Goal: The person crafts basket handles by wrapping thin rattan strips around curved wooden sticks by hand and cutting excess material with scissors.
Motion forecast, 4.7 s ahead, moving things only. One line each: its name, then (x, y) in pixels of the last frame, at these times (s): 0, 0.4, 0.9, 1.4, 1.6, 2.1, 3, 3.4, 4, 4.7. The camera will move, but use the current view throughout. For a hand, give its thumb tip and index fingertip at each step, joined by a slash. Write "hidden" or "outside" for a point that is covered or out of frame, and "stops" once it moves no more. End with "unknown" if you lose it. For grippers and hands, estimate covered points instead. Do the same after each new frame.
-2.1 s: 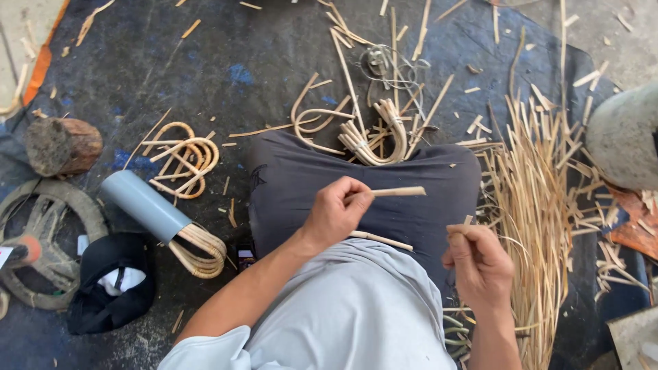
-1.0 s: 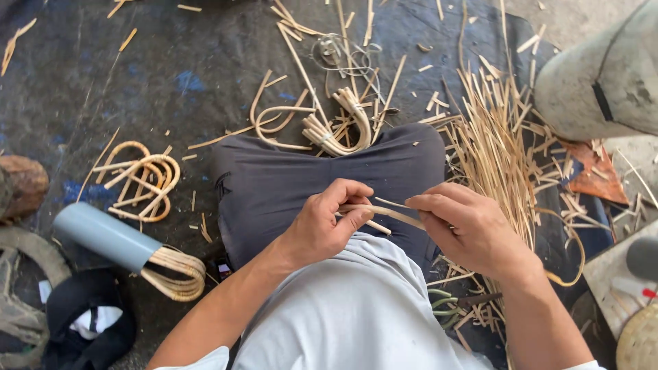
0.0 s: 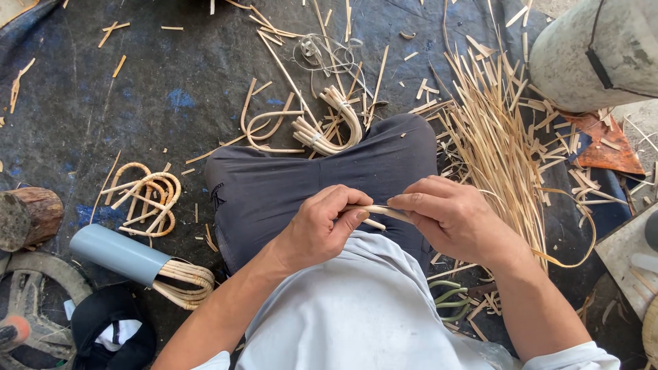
U-shaped wooden stick: (374, 209) (366, 201) (361, 196) (362, 195) (363, 194) (365, 195) (370, 213) (377, 214) (373, 200) (371, 208)
long thin rattan strip: (571, 197) (555, 189) (478, 191) (479, 242) (480, 249) (446, 271) (436, 210) (448, 209) (437, 213) (418, 249)
left hand: (364, 212)/(367, 204) (351, 205)/(350, 198) (344, 201)/(345, 196) (347, 202)/(348, 194) (348, 199)/(349, 194) (354, 198)/(352, 199) (361, 217)/(359, 211) (364, 214)/(368, 205) (363, 199)/(367, 201) (372, 214)/(375, 209)
right hand: (408, 216)/(392, 202) (427, 201)/(419, 190) (397, 206)/(391, 196) (385, 204)/(379, 200) (375, 214)/(369, 212) (361, 237)/(358, 234) (365, 195)/(369, 200) (362, 209)/(368, 224) (384, 233)/(377, 220) (370, 205)/(379, 199)

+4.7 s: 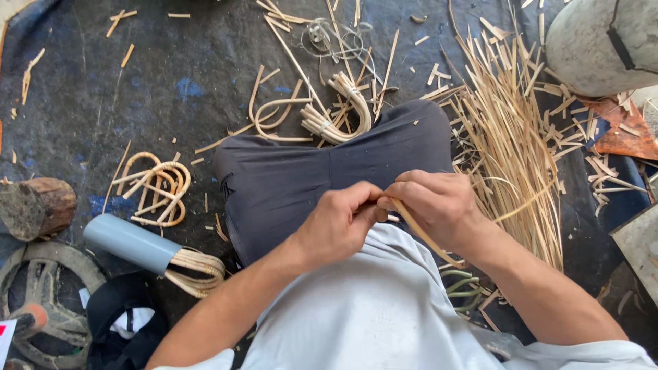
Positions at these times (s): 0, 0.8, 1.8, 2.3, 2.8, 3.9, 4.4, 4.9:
U-shaped wooden stick: (383, 201) (398, 224) (391, 198) (394, 202) (401, 221) (396, 192) (399, 197) (400, 213)
long thin rattan strip: (432, 245) (465, 222) (478, 251) (423, 265) (455, 234) (444, 197) (402, 264) (434, 221)
left hand: (384, 208)/(388, 203) (381, 226)/(384, 218) (376, 201)/(382, 197) (379, 207)/(387, 203) (389, 227)/(390, 220) (379, 190)/(385, 195) (383, 193)/(389, 198) (389, 214)/(388, 209)
right hand: (382, 199)/(392, 193) (379, 208)/(385, 227) (388, 230)/(380, 216) (396, 220)/(400, 205) (392, 202)/(390, 212) (427, 215)/(428, 205) (383, 225)/(389, 212) (395, 204)/(399, 201)

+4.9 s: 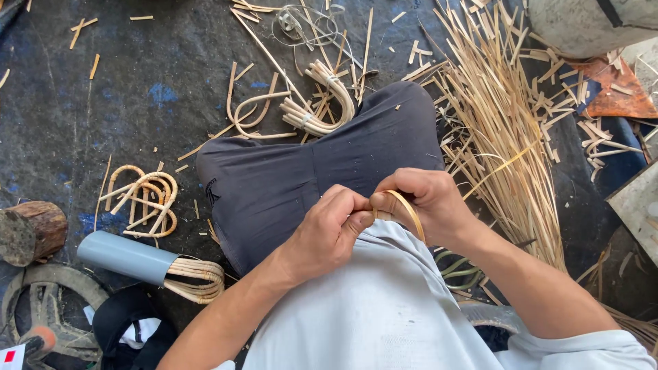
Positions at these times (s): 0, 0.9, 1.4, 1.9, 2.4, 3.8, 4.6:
U-shaped wooden stick: (380, 214) (386, 223) (377, 203) (373, 187) (379, 188) (391, 210) (378, 185)
long thin rattan strip: (415, 219) (435, 223) (458, 216) (418, 195) (454, 196) (424, 209) (420, 218)
left hand: (369, 216)/(368, 211) (380, 227)/(375, 215) (361, 205)/(366, 201) (355, 191)/(362, 191) (363, 191)/(371, 190) (373, 211)/(378, 203) (362, 189)/(369, 187)
right hand: (375, 204)/(380, 201) (375, 204)/(378, 218) (429, 181)/(416, 202) (461, 203)/(457, 193) (381, 212)/(372, 197) (390, 189)/(386, 203) (450, 221)/(444, 215)

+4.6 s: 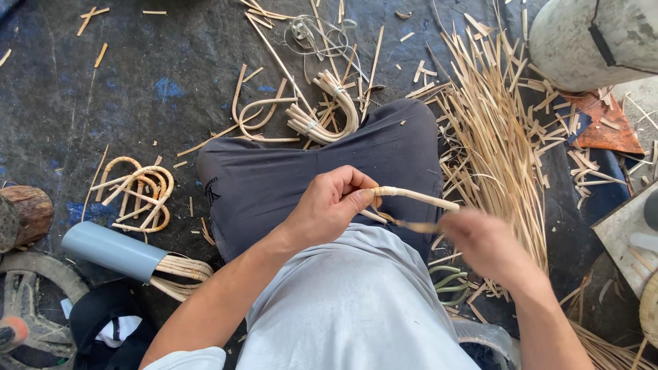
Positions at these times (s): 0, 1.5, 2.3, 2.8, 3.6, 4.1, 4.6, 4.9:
U-shaped wooden stick: (386, 191) (395, 221) (355, 194) (381, 172) (396, 174) (397, 177) (397, 182) (397, 200)
long thin rattan strip: (422, 227) (421, 174) (429, 174) (399, 246) (386, 204) (384, 209) (385, 197) (411, 230)
left hand: (370, 194)/(377, 192) (387, 223)/(391, 211) (348, 198)/(348, 192) (362, 178)/(368, 174) (374, 180)/(381, 176) (375, 181)/(383, 178) (377, 186)/(386, 181) (394, 202)/(400, 198)
right hand: (448, 233)/(442, 226) (407, 181)/(408, 189) (467, 164)/(450, 182) (417, 259)/(413, 239) (395, 216)/(389, 216) (395, 226)/(390, 217) (392, 220)/(380, 206) (400, 206)/(402, 194)

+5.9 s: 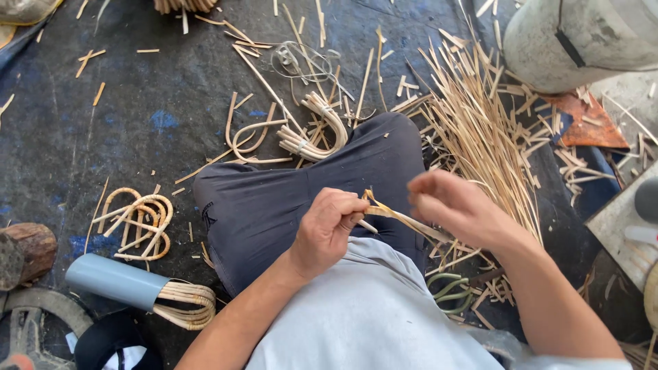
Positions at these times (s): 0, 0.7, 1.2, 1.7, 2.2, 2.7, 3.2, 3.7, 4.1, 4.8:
U-shaped wooden stick: (378, 210) (362, 206) (353, 191) (358, 188) (354, 186) (354, 184) (359, 185) (363, 187) (370, 214) (384, 223)
long thin rattan strip: (411, 223) (414, 188) (380, 243) (359, 203) (365, 205) (348, 214) (359, 228) (371, 263) (369, 273) (372, 252)
left hand: (362, 211)/(362, 203) (345, 209)/(345, 200) (332, 199)/(337, 190) (339, 199)/(341, 190) (335, 198)/(339, 188) (335, 194)/(338, 186) (338, 196)/(343, 188) (344, 195)/(349, 189) (366, 216)/(374, 211) (368, 228)/(366, 222)
right hand: (419, 199)/(412, 187) (461, 223)/(454, 211) (395, 263)/(384, 231) (371, 213)/(366, 200) (377, 214)/(375, 206) (357, 226)/(357, 230) (368, 225)/(359, 208) (364, 229)/(360, 216) (361, 231)/(369, 220) (375, 199)/(378, 202)

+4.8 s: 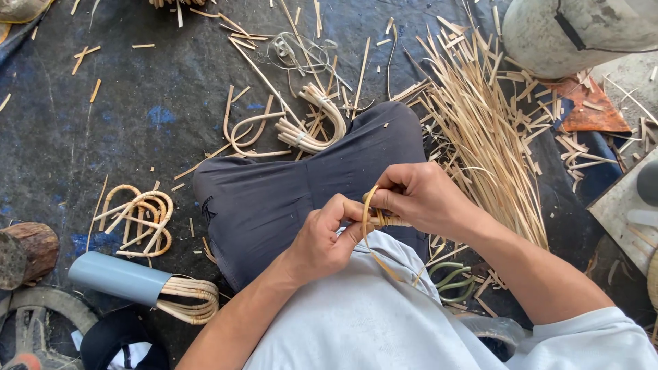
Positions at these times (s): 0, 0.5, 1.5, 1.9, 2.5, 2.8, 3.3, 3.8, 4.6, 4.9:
U-shaped wooden stick: (382, 219) (376, 200) (369, 183) (369, 187) (368, 193) (367, 206) (385, 211) (368, 198) (384, 213) (379, 213)
long thin rattan strip: (370, 249) (414, 208) (368, 229) (369, 213) (366, 262) (352, 269) (327, 234) (314, 247) (317, 236) (315, 236)
left hand: (367, 224)/(364, 218) (356, 204)/(360, 196) (349, 195)/(357, 190) (350, 198)/(358, 192) (351, 200)/(360, 194) (363, 207)/(372, 202) (368, 219)/(364, 213) (357, 204)/(365, 194) (365, 220)/(357, 216) (360, 214)/(363, 205)
right hand: (373, 195)/(376, 199) (400, 191)/(410, 171) (362, 248)/(371, 209) (378, 230)/(377, 227) (375, 238)/(351, 220) (361, 220)/(361, 210) (365, 191)/(376, 199) (358, 221)/(363, 216) (361, 192)/(372, 200) (352, 193)/(363, 202)

